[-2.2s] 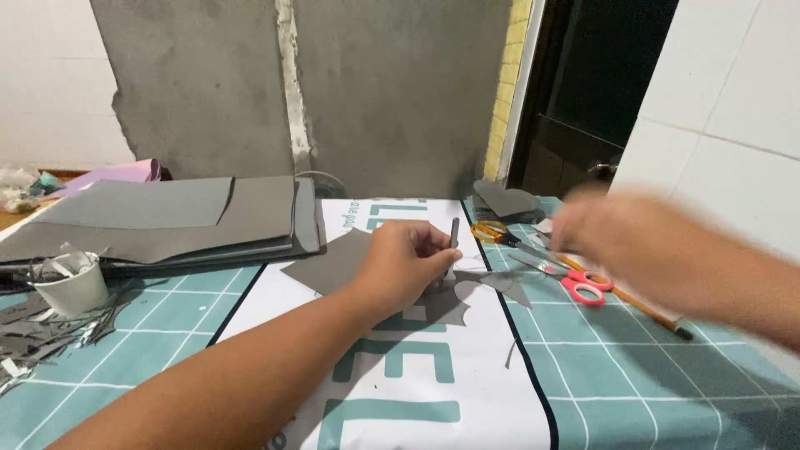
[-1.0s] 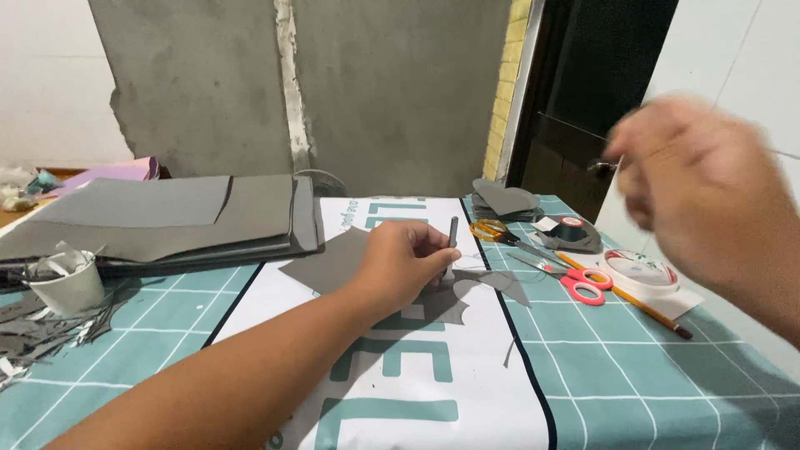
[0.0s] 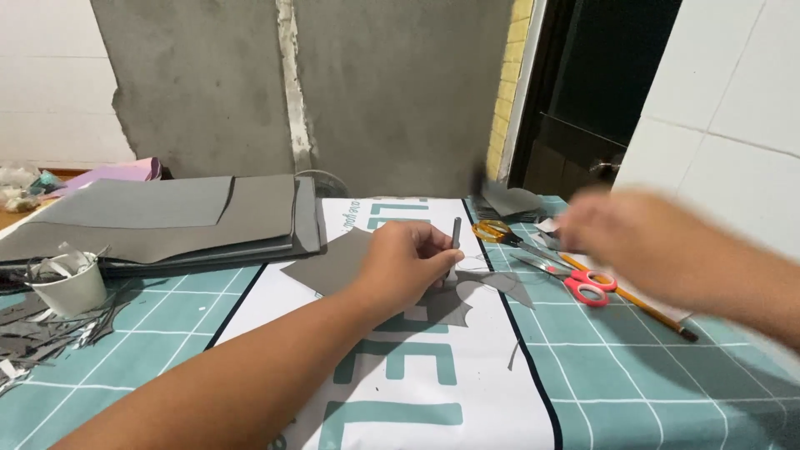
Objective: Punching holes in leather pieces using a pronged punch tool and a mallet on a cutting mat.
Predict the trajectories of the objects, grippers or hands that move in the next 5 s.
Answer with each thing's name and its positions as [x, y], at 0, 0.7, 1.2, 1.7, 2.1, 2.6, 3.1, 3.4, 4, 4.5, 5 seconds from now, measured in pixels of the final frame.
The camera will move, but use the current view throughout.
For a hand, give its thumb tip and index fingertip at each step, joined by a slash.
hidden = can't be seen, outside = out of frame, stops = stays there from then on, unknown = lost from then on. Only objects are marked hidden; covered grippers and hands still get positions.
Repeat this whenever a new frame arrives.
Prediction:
small black mallet: [519, 207] [596, 136] [686, 53] [678, 52] [516, 221] hidden hidden hidden [517, 226] [590, 160] [706, 54]
right hand: [568, 219]/[565, 258] [607, 207]/[581, 191] [658, 99]/[656, 146] [655, 103]/[639, 137] [654, 109]/[630, 125] [579, 249]/[581, 269] [624, 206]/[595, 195] [573, 249]/[594, 271] [554, 261]/[586, 294] [611, 209]/[614, 235] [676, 96]/[650, 135]

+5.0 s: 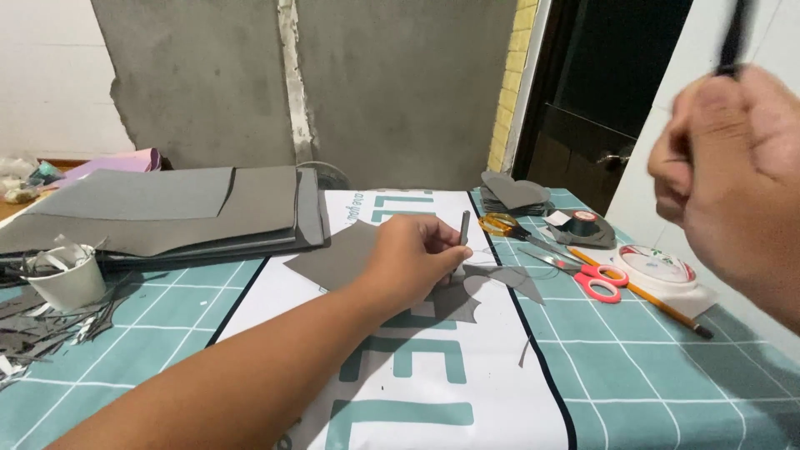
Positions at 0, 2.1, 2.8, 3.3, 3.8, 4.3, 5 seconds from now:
small black mallet: [735, 35] hidden hidden [514, 209] [689, 39] [554, 86] [682, 57]
right hand: [700, 81]/[670, 123] [633, 200]/[615, 196] [640, 210]/[608, 221] [633, 228]/[606, 239] [637, 126]/[633, 161] [628, 172]/[614, 208] [651, 144]/[641, 175]

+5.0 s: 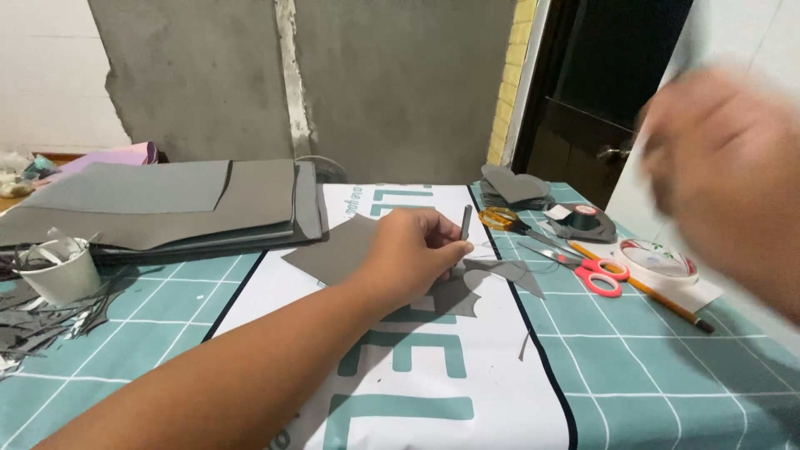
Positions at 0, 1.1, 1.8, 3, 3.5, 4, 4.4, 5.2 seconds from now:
small black mallet: [690, 40] [696, 47] hidden hidden [733, 33] [590, 146] [524, 199] [740, 48]
right hand: [656, 131]/[645, 162] [686, 133]/[655, 148] [642, 177]/[652, 210] [621, 249]/[570, 239] [713, 73]/[685, 132] [724, 65]/[693, 103] [616, 212]/[598, 244] [703, 139]/[692, 156]

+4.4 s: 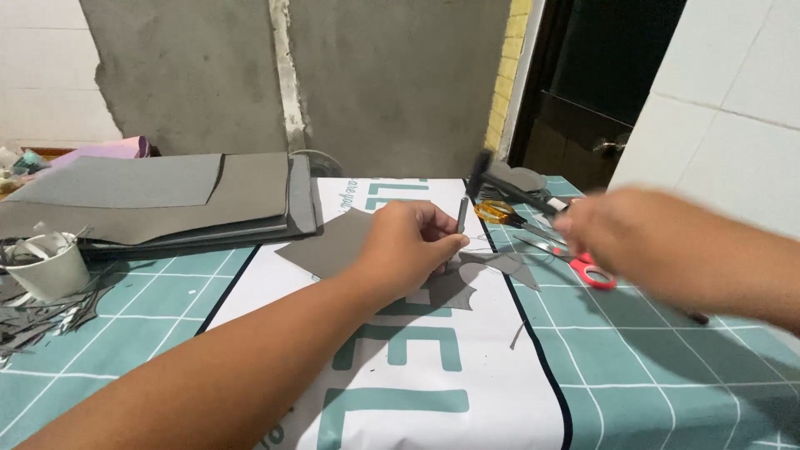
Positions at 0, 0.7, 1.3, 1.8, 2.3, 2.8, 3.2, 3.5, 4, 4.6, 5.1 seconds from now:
small black mallet: [518, 193] [732, 39] [747, 9] [665, 50] [596, 84] [538, 113] [544, 97] [548, 85] [633, 66] [772, 35] [520, 169]
right hand: [609, 205]/[591, 238] [695, 132]/[683, 149] [741, 52]/[720, 103] [734, 75]/[757, 128] [612, 202]/[590, 225] [629, 166]/[611, 205] [650, 151]/[618, 155] [646, 168]/[622, 196] [631, 189]/[632, 198] [666, 150]/[669, 196] [624, 195]/[600, 215]

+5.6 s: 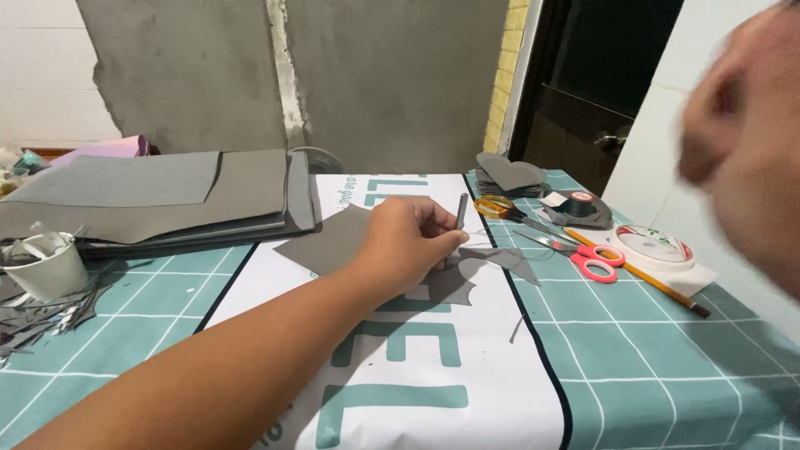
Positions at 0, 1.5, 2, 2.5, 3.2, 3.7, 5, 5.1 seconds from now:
small black mallet: hidden [534, 187] [528, 192] [523, 197] [512, 193] [513, 233] [546, 237] [546, 237]
metal pronged punch: [460, 225] [468, 215] [469, 219] [468, 214] [464, 215] [458, 215] [483, 212] [485, 209]
left hand: [463, 234]/[453, 239] [471, 227]/[461, 234] [473, 228]/[462, 234] [471, 226]/[460, 232] [465, 232]/[461, 225] [462, 228]/[459, 220] [451, 277]/[448, 232] [452, 275]/[449, 227]
right hand: [692, 134]/[688, 174] [618, 157]/[595, 132] [712, 102]/[700, 98] [636, 206]/[608, 193] [537, 213]/[545, 237] [528, 227]/[548, 228] [490, 187]/[479, 202] [497, 182]/[486, 196]

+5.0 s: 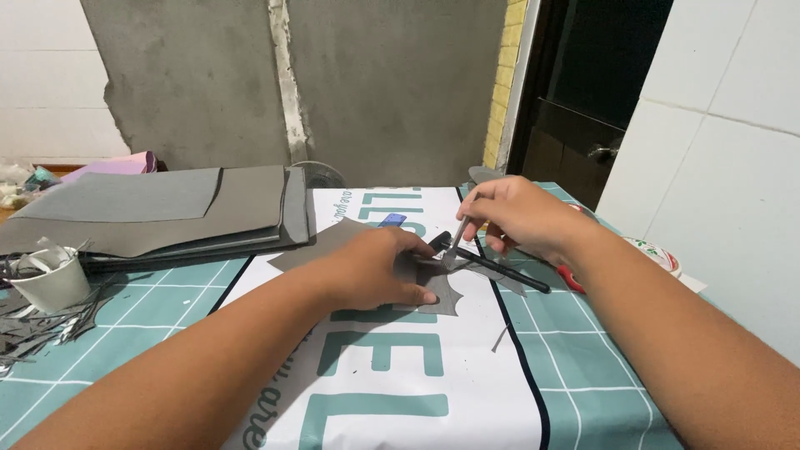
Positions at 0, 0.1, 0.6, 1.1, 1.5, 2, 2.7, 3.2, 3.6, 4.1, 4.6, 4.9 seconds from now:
metal pronged punch: [460, 233] [463, 230] [472, 224] [474, 220] [474, 219] [474, 223] [476, 218] [493, 198] [482, 201] [476, 232] [474, 242] hidden
small rectangular gray leather piece: [428, 271] [428, 270] [436, 266] [442, 267] [445, 268] [448, 277] [447, 273] [453, 277] [449, 278] [453, 275] [426, 256] [401, 262]
left hand: [426, 298]/[426, 253] [427, 297]/[427, 248] [436, 248]/[442, 231] [452, 248]/[456, 242] [458, 251]/[460, 242] [460, 254]/[462, 250] [459, 258]/[458, 242] [469, 266]/[469, 244] [466, 265]/[469, 235] [465, 265]/[469, 234] [435, 227]/[444, 195] [423, 219]/[440, 211]
right hand: [466, 208]/[457, 223] [473, 203]/[463, 216] [475, 192]/[465, 217] [468, 191]/[464, 220] [465, 196]/[466, 222] [459, 200]/[467, 227] [468, 189]/[468, 217] [505, 170]/[498, 193] [486, 167]/[478, 175] [473, 246]/[461, 247] [457, 238]/[440, 210] [430, 254]/[425, 212]

